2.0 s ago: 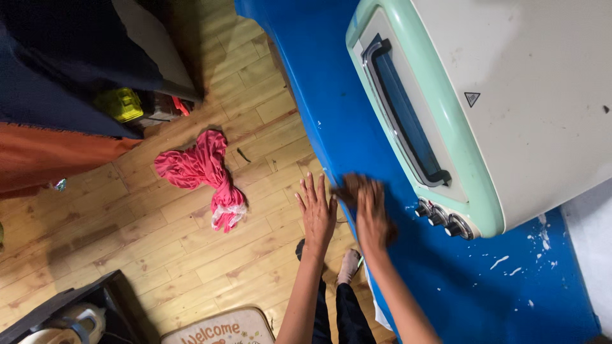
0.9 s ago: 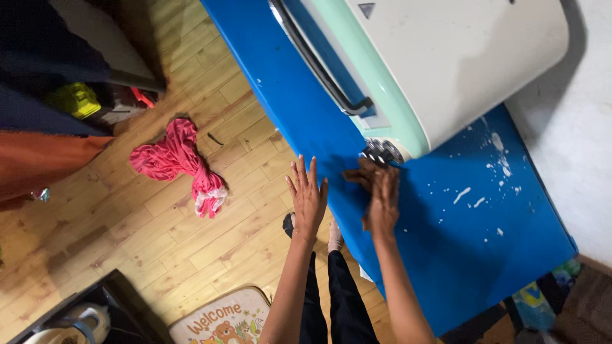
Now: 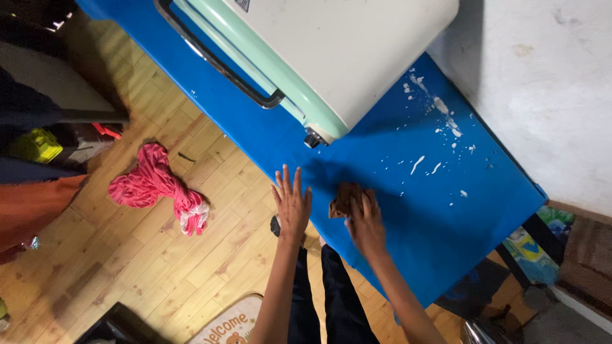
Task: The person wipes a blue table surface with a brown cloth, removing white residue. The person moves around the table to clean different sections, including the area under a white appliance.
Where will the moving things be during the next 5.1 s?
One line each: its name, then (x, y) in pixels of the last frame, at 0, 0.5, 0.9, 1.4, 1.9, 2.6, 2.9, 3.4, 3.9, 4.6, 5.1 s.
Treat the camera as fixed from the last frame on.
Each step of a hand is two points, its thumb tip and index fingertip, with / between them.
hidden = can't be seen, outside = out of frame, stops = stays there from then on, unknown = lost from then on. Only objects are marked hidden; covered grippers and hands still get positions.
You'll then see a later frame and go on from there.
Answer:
brown cloth: (348, 202) (369, 123) (345, 151) (320, 158) (241, 130) (197, 69) (186, 41) (221, 104) (191, 64) (189, 51) (204, 83)
left hand: (309, 189)/(297, 169) (320, 184)/(301, 158) (322, 195)/(299, 158) (307, 183)/(290, 156) (237, 168)/(215, 150) (181, 128)/(156, 110) (172, 108)/(146, 91) (188, 101)/(167, 84) (174, 101)/(152, 84) (181, 102)/(159, 83) (186, 97)/(166, 78)
right hand: (351, 217)/(353, 195) (355, 128)/(368, 106) (344, 154)/(339, 140) (320, 163)/(329, 148) (252, 145)/(238, 122) (202, 88)/(197, 56) (190, 59)/(184, 29) (223, 121)/(222, 94) (193, 73)/(194, 52) (192, 62)/(195, 41) (202, 96)/(204, 70)

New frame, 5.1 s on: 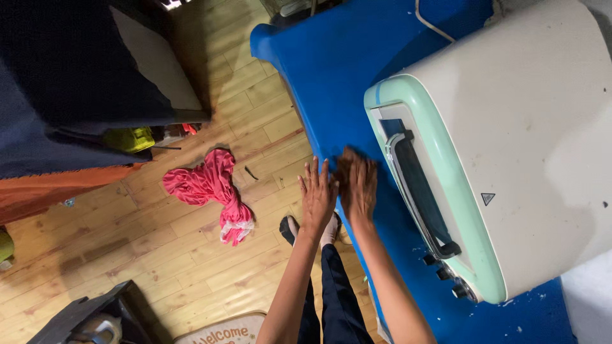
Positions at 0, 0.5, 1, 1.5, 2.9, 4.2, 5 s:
brown cloth: (352, 170) (366, 178) (352, 148) (362, 181) (326, 121) (317, 46) (327, 75)
left hand: (335, 182)/(324, 160) (329, 189)/(317, 166) (337, 177)/(326, 154) (331, 175)/(319, 153) (285, 159)/(271, 131) (286, 51)/(276, 22) (302, 68)/(302, 35)
right hand: (343, 180)/(357, 160) (357, 178)/(369, 161) (349, 153)/(348, 131) (357, 188)/(363, 169) (326, 130)/(339, 107) (314, 66)/(324, 40) (318, 96)/(336, 75)

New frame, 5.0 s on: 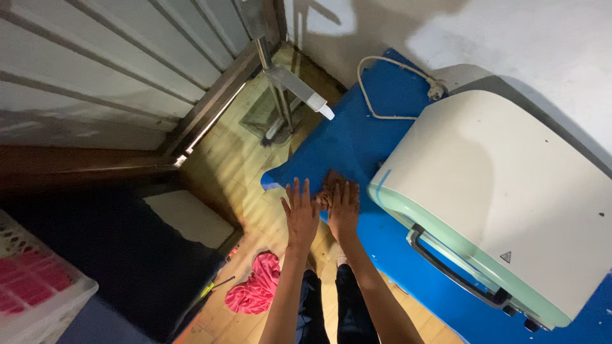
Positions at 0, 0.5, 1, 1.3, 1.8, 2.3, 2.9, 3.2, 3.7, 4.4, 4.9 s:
brown cloth: (334, 190) (338, 198) (338, 198) (338, 198) (338, 198) (338, 198) (338, 198) (338, 198) (338, 198) (338, 198) (346, 197)
corrugated metal door with wooden frame: (124, 72) (124, 72) (124, 72) (124, 72) (124, 72) outside outside outside outside stops
left hand: (315, 201)/(305, 180) (319, 235)/(300, 214) (247, 282)/(208, 261) (97, 291)/(45, 278) outside outside outside outside outside (245, 173)/(225, 132) (327, 197)/(320, 169)
right hand: (332, 203)/(339, 184) (334, 232)/(340, 229) (256, 292)/(255, 285) (86, 297)/(90, 289) outside outside outside outside (7, 53)/outside (278, 190)/(291, 168) (324, 192)/(342, 173)

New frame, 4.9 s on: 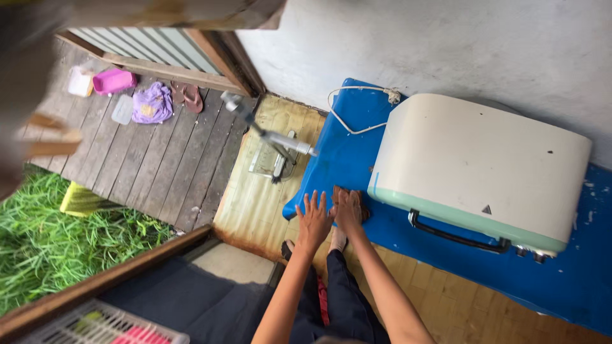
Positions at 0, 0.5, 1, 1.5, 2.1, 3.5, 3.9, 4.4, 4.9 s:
brown cloth: (352, 205) (348, 189) (346, 159) (345, 141) (351, 140) (363, 108) (363, 96) (354, 123) (362, 93)
left hand: (335, 212)/(322, 192) (333, 183)/(327, 166) (325, 182)/(320, 166) (328, 186)/(320, 170) (334, 162)/(328, 147) (334, 159)/(331, 145) (334, 160)/(331, 146) (331, 160)/(330, 144) (336, 150)/(334, 134)
right hand: (333, 208)/(342, 188) (337, 183)/(340, 166) (330, 168)/(343, 156) (334, 147)/(337, 133) (337, 161)/(345, 150) (347, 122)/(356, 112) (344, 110)/(352, 103) (337, 137)/(347, 126) (343, 105)/(353, 94)

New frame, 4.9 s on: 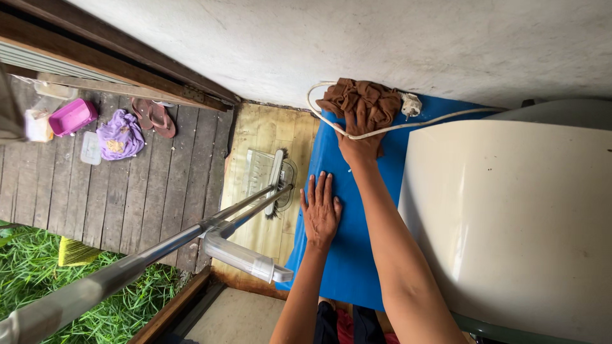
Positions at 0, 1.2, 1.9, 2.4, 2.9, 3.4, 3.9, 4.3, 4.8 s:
brown cloth: (361, 105) (344, 206) (332, 210) (358, 252) (354, 241) (340, 228) (336, 236) (323, 223) (360, 227)
left hand: (335, 199)/(328, 176) (318, 269)/(305, 245) (309, 279)/(298, 258) (309, 277)/(300, 256) (304, 278)/(293, 258) (304, 276)/(293, 256) (310, 280)/(299, 260) (301, 280)/(289, 261) (318, 279)/(308, 259)
right hand: (336, 126)/(348, 106) (333, 235)/(339, 213) (326, 236)/(324, 221) (330, 251)/(345, 232) (331, 246)/(341, 226) (321, 233)/(315, 225) (315, 243)/(330, 221) (310, 231)/(311, 215) (352, 229)/(361, 209)

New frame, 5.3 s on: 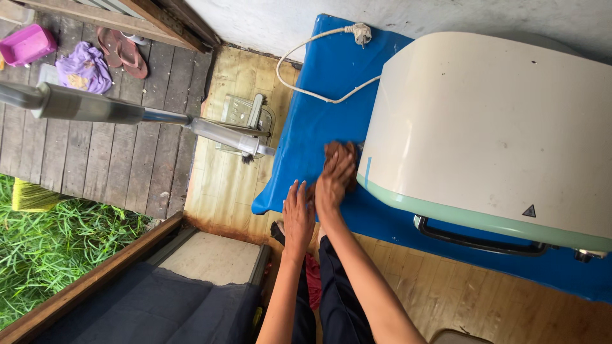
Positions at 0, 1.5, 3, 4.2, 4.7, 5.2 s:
brown cloth: (339, 164) (324, 194) (528, 251) outside outside outside
left hand: (310, 201)/(303, 182) (309, 222)/(297, 204) (505, 269)/(508, 247) (605, 263)/(607, 242) outside (598, 228)/(584, 195)
right hand: (331, 170)/(339, 154) (308, 208)/(314, 189) (507, 257)/(523, 244) (610, 246)/outside outside outside

